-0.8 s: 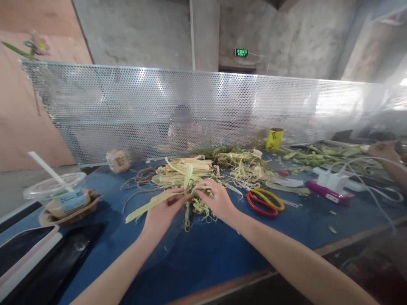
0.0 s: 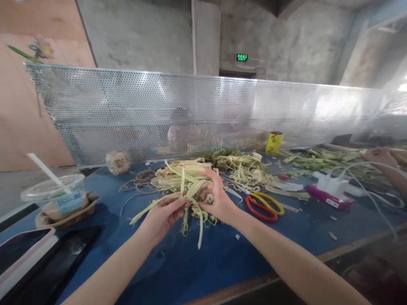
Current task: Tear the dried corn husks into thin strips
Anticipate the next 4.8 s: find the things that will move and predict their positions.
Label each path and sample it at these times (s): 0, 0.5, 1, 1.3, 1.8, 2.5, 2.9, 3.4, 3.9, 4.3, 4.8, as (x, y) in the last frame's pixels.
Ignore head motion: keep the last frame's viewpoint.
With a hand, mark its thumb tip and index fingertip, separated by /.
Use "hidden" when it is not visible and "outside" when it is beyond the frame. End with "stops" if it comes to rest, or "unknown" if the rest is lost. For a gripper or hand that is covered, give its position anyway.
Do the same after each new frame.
pale green corn husk strip: (189, 197) (188, 202) (190, 199) (192, 199) (193, 202) (190, 206) (183, 209) (185, 214) (188, 207) (195, 208) (199, 207)
right hand: (199, 199)/(204, 172) (202, 204)/(196, 208) (195, 203)/(198, 205) (194, 201)/(199, 198) (197, 198)/(203, 201) (197, 206)/(196, 207) (197, 210)/(196, 213) (188, 208)/(179, 199) (193, 202)/(180, 210) (204, 210)/(197, 213) (206, 210)/(200, 214)

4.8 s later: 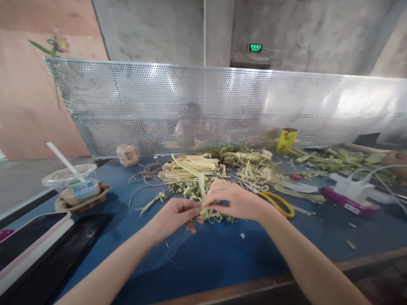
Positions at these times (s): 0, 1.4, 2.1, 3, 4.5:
pale green corn husk strip: (203, 203) (201, 205) (201, 201) (202, 196) (197, 196)
left hand: (204, 210)/(206, 217) (197, 215)/(203, 221) (198, 214)/(205, 216) (204, 208)/(203, 213) (199, 200)/(199, 209)
right hand: (211, 207)/(204, 210) (200, 221)/(193, 225) (199, 218)/(192, 223) (199, 212)/(195, 212) (201, 204)/(198, 204)

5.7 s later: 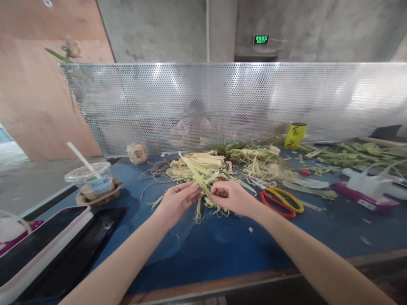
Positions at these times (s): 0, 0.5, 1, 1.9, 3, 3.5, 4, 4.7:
left hand: (199, 184)/(201, 182) (189, 179)/(192, 178) (197, 183)/(194, 179) (207, 189)/(209, 185) (199, 184)/(198, 184) (214, 199)/(211, 189) (210, 199)/(211, 185) (210, 190)/(212, 198)
right hand: (211, 197)/(216, 201) (217, 196)/(222, 201) (221, 203)/(225, 207) (206, 190)/(201, 181) (210, 186)/(213, 193) (208, 195)/(209, 190) (213, 183)/(211, 186) (213, 184)/(207, 183)

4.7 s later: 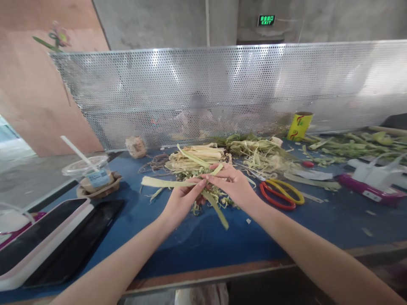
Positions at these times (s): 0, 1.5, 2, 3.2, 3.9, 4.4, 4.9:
left hand: (206, 182)/(209, 190) (202, 181)/(205, 201) (196, 179)/(194, 197) (209, 200)/(205, 183) (205, 194)/(205, 191) (205, 183)/(208, 192) (208, 186)/(206, 197)
right hand: (209, 176)/(204, 176) (201, 192)/(203, 186) (201, 181)/(204, 189) (201, 181)/(205, 188) (208, 175)/(208, 177) (203, 182)/(205, 183) (206, 187)/(205, 189)

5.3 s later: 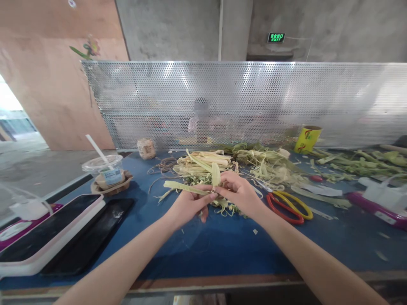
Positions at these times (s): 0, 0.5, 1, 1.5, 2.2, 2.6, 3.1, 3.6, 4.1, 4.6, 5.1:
pale green corn husk strip: (212, 190) (216, 194) (211, 194) (211, 190) (216, 198) (210, 199) (204, 186) (203, 188) (209, 192) (205, 191) (214, 201)
left hand: (219, 194)/(220, 193) (221, 195)/(220, 204) (219, 199)/(218, 203) (214, 189)/(216, 203) (222, 206)/(221, 209) (223, 210)/(219, 217) (211, 188)/(212, 191) (210, 190)/(210, 189) (211, 191)/(211, 202) (212, 192)/(212, 197) (222, 207)/(221, 211)
right hand: (215, 188)/(216, 189) (217, 185)/(219, 189) (220, 190)/(220, 189) (218, 189)/(220, 197) (219, 185)/(217, 176) (208, 194)/(209, 199) (211, 202)/(221, 203) (212, 205)/(226, 218) (221, 191)/(217, 184) (221, 194)/(221, 196) (213, 191)/(214, 194)

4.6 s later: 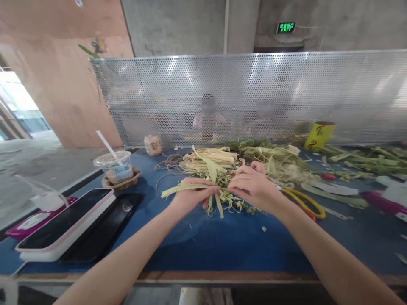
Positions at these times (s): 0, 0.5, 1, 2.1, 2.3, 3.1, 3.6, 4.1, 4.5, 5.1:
pale green corn husk strip: (213, 186) (222, 197) (214, 185) (218, 182) (216, 184) (217, 189) (218, 187) (221, 184) (220, 183) (214, 187)
left hand: (220, 188)/(220, 193) (230, 203)/(229, 207) (220, 183)/(218, 192) (222, 188)/(218, 184) (223, 189)/(217, 186) (218, 189)/(218, 189) (224, 191)/(222, 193) (226, 193)/(225, 196) (220, 183)/(212, 204) (214, 175)/(221, 196)
right hand: (229, 190)/(229, 192) (221, 187)/(222, 190) (226, 199)/(219, 201) (225, 184)/(227, 171) (227, 184)/(231, 166) (229, 193)/(221, 195) (224, 191)/(224, 192) (224, 186)/(229, 180) (225, 187)/(226, 181) (229, 191)/(221, 191)

